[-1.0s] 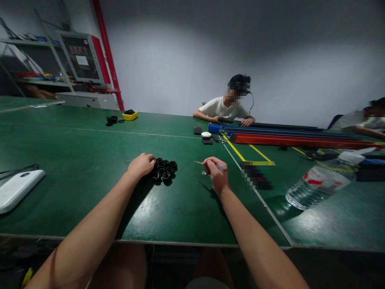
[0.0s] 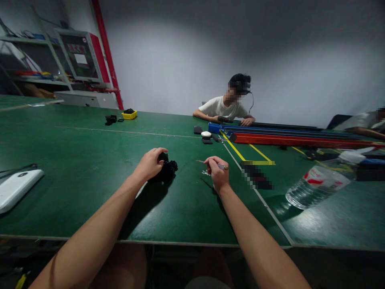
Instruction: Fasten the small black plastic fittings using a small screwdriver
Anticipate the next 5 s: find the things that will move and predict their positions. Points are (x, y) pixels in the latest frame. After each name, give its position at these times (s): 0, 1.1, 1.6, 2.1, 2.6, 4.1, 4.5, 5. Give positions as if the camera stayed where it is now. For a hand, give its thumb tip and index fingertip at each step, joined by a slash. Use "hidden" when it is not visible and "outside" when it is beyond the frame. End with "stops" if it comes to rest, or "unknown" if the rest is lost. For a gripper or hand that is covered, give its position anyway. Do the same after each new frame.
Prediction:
small black plastic fitting: (162, 157) (188, 182) (188, 181) (189, 180) (189, 180) (191, 181) stops
left hand: (161, 162)/(167, 153) (193, 187)/(190, 178) (188, 187)/(191, 179) (190, 184)/(191, 177) (191, 184)/(192, 177) (192, 186)/(195, 178) (192, 185)/(195, 178) (196, 182)/(195, 175)

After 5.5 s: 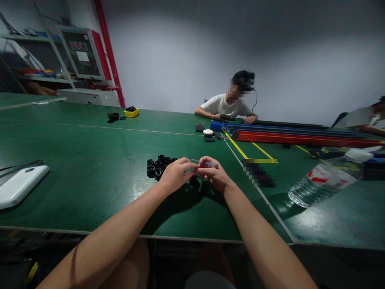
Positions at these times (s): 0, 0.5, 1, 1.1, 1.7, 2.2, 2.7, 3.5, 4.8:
tiny silver screw: hidden hidden (192, 165) (189, 162) (186, 159) stops
left hand: (195, 172)/(199, 167) (195, 169)/(195, 172) (191, 165)/(192, 167) (188, 162)/(188, 164) (187, 158)/(186, 159) stops
right hand: (196, 171)/(201, 165) (195, 170)/(201, 166) (198, 159)/(200, 163) (205, 153)/(199, 160) (202, 162)/(199, 161) (200, 163)/(198, 162) stops

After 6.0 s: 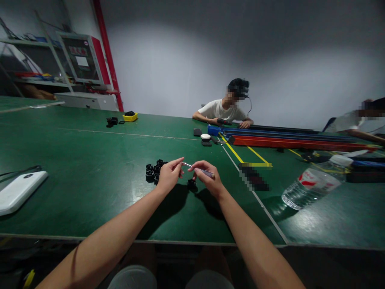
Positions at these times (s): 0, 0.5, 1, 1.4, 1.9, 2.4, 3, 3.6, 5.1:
small silver screwdriver: (199, 169) (203, 166) (205, 166) (206, 166) (208, 167) (211, 169) (208, 174) (204, 176) (203, 176)
small black plastic fitting: (192, 184) (192, 184) (191, 183) (188, 178) (188, 171) stops
tiny silver screw: (183, 162) (189, 160) (192, 160) (193, 160) (195, 161) (193, 161) (189, 169) hidden hidden
left hand: (183, 163)/(185, 158) (193, 176)/(195, 170) (192, 190)/(194, 181) (189, 183)/(192, 175) (189, 177)/(192, 168) (190, 176)/(190, 167) (188, 175)/(191, 166) (189, 176)/(192, 166) (188, 177)/(192, 169)
right hand: (194, 170)/(193, 168) (197, 166)/(197, 165) (199, 164)/(199, 163) (200, 164)/(200, 164) (203, 164)/(203, 165) (205, 165)/(205, 168) (202, 170)/(203, 174) (197, 174)/(198, 176) (196, 175)/(197, 177)

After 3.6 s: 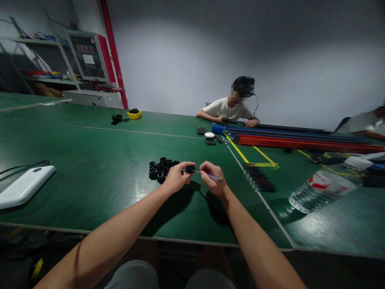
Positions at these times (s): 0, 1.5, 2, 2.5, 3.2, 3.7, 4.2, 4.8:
small silver screwdriver: (208, 175) (207, 175) (207, 175) (207, 174) (209, 173) (215, 167) stops
small black plastic fitting: (190, 169) (190, 170) (190, 171) (190, 171) (189, 169) (182, 165) (182, 173) (179, 172)
left hand: (192, 175)/(195, 165) (191, 176)/(195, 167) (191, 176)/(196, 168) (190, 175)/(195, 167) (190, 173)/(194, 166) (185, 168)/(186, 161) (185, 176)/(183, 170) (181, 174)/(181, 169)
right hand: (200, 173)/(202, 175) (199, 174)/(201, 176) (198, 174)/(200, 176) (199, 173)/(201, 176) (200, 171)/(202, 174) (210, 163)/(211, 166) stops

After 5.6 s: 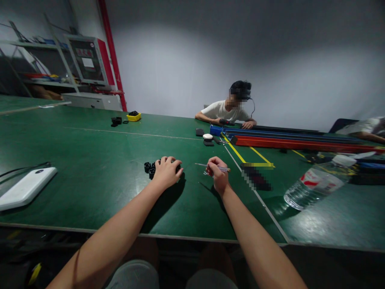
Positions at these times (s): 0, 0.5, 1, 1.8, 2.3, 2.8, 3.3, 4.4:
small black plastic fitting: (147, 165) (148, 166) (149, 166) (173, 161) (191, 176) (191, 180) stops
left hand: (182, 169)/(181, 164) (151, 167)/(157, 155) (144, 170)/(156, 159) (174, 165)/(177, 155) (194, 181)/(194, 174) (194, 185)/(195, 174) (194, 185)/(194, 178) (196, 187)/(196, 180)
right hand: (208, 163)/(209, 166) (209, 162)/(209, 165) (208, 162)/(210, 165) (212, 160)/(214, 163) (212, 158)/(211, 159) (211, 157)/(209, 159) (208, 162)/(208, 167) (209, 172)/(210, 169)

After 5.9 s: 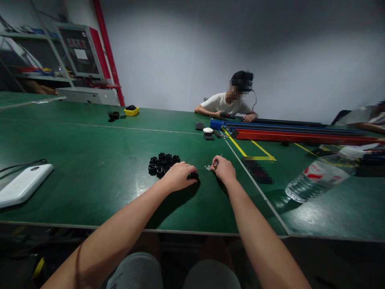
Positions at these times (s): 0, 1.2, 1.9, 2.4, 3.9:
small silver screwdriver: (217, 163) (216, 163) (211, 161) (207, 162) (206, 159)
left hand: (196, 182)/(196, 174) (196, 182)/(196, 174) (196, 171)/(197, 163) (197, 168)/(200, 167) (191, 156)/(189, 157)
right hand: (212, 169)/(213, 166) (212, 168)/(214, 166) (199, 165)/(208, 162) (198, 167)/(206, 165) (205, 156)/(201, 159)

